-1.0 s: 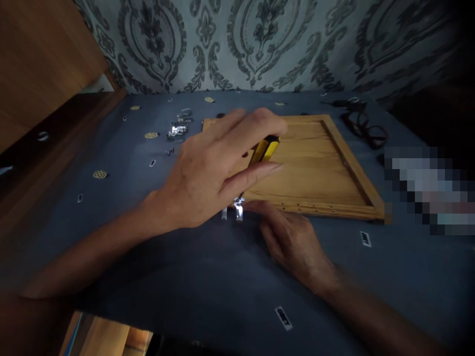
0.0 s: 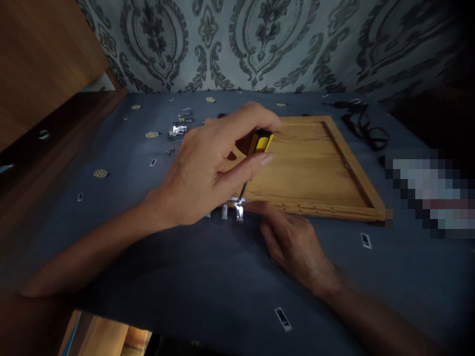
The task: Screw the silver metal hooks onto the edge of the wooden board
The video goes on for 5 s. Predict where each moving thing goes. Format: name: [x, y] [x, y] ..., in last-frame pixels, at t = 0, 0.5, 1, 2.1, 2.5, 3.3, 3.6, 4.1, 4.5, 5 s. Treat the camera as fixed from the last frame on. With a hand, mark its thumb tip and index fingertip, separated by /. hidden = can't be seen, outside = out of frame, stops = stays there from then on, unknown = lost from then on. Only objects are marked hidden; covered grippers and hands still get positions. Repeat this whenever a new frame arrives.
yellow and black screwdriver: [255, 160] [256, 160] [256, 161] [253, 163] [253, 164] [251, 164] [249, 164] [248, 163] stops
left hand: [271, 157]/[281, 136] [272, 159]/[279, 136] [274, 159]/[279, 137] [269, 155]/[277, 139] [276, 156]/[274, 142] [272, 157]/[266, 145] [266, 154]/[271, 142] [264, 153]/[266, 139] stops

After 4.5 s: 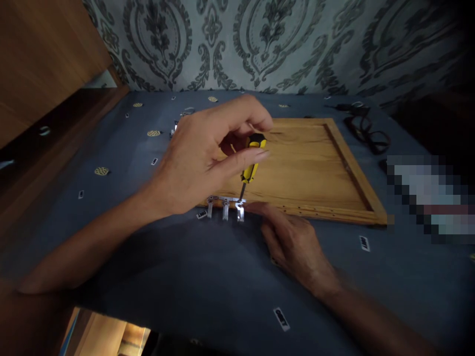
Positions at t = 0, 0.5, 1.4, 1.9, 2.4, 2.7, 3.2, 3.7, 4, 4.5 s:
yellow and black screwdriver: [252, 163] [248, 164] [255, 165] [253, 164] [259, 165] [260, 164] [267, 166] [271, 169] [281, 187] [266, 179]
left hand: [272, 155]/[271, 140] [267, 153]/[269, 138] [271, 159]/[277, 141] [267, 159]/[276, 138] [279, 164]/[286, 148] [274, 156]/[286, 140] [286, 144]/[305, 143] [311, 111]/[318, 133] [320, 136]/[334, 137] [306, 151]/[254, 163]

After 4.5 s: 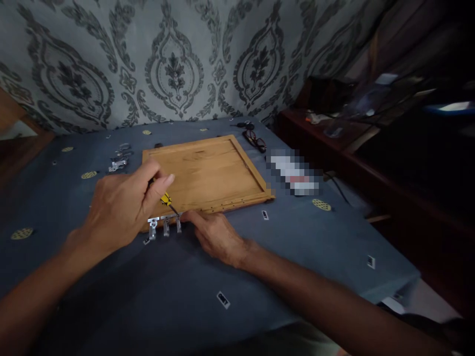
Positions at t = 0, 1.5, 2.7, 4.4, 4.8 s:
yellow and black screwdriver: [164, 198] [155, 200] [149, 195] [166, 191] [164, 191]
left hand: [173, 177]/[160, 187] [161, 196]/[150, 186] [152, 189]/[156, 179] [167, 186]/[172, 176] unknown

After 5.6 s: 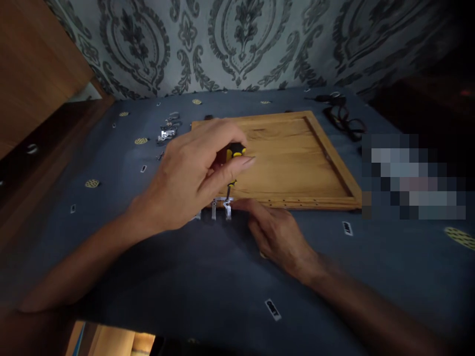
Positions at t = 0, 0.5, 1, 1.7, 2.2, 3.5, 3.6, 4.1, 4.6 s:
yellow and black screwdriver: [234, 168] [232, 171] [231, 169] [228, 167] [226, 168] [232, 174] [233, 180] [239, 170] [236, 173]
left hand: [251, 158]/[246, 158] [245, 161]/[249, 157] [244, 160]/[243, 154] [245, 158]/[259, 160] [254, 153]/[265, 163] [259, 155]/[281, 164] [254, 145]/[270, 154] [270, 143]/[282, 158] [265, 154]/[286, 165]

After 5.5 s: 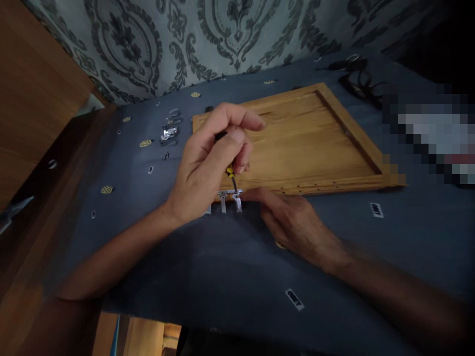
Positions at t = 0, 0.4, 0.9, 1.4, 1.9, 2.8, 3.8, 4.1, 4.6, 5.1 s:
yellow and black screwdriver: [229, 166] [240, 160] [244, 164] [234, 168] [226, 159] [178, 179] [181, 180] [181, 180] [186, 119] [214, 140]
left hand: [247, 125]/[267, 132] [275, 120]/[290, 138] [284, 140]/[309, 155] [259, 126]/[280, 129] [273, 107]/[285, 133] [240, 213]/[224, 201] [242, 211]/[229, 199] [241, 211]/[228, 201] [234, 110]/[239, 125] [231, 77]/[255, 128]

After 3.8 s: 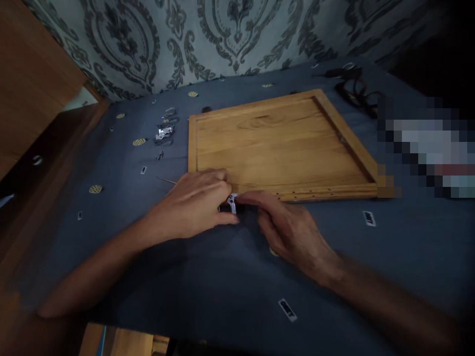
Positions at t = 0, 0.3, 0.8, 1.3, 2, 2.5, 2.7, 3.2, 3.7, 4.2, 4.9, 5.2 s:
yellow and black screwdriver: [174, 182] [174, 182] [178, 119] [208, 143] [225, 152] [230, 152] [233, 156] [243, 149] hidden hidden hidden hidden
left hand: [236, 216]/[223, 203] [235, 216]/[222, 205] [231, 110]/[236, 127] [228, 74]/[253, 132] [269, 107]/[276, 145] [283, 117]/[293, 137] [293, 128]/[300, 149] [298, 115]/[253, 159] [266, 88]/[280, 125] [274, 87]/[280, 134] [279, 90]/[275, 143] [287, 90]/[303, 152]

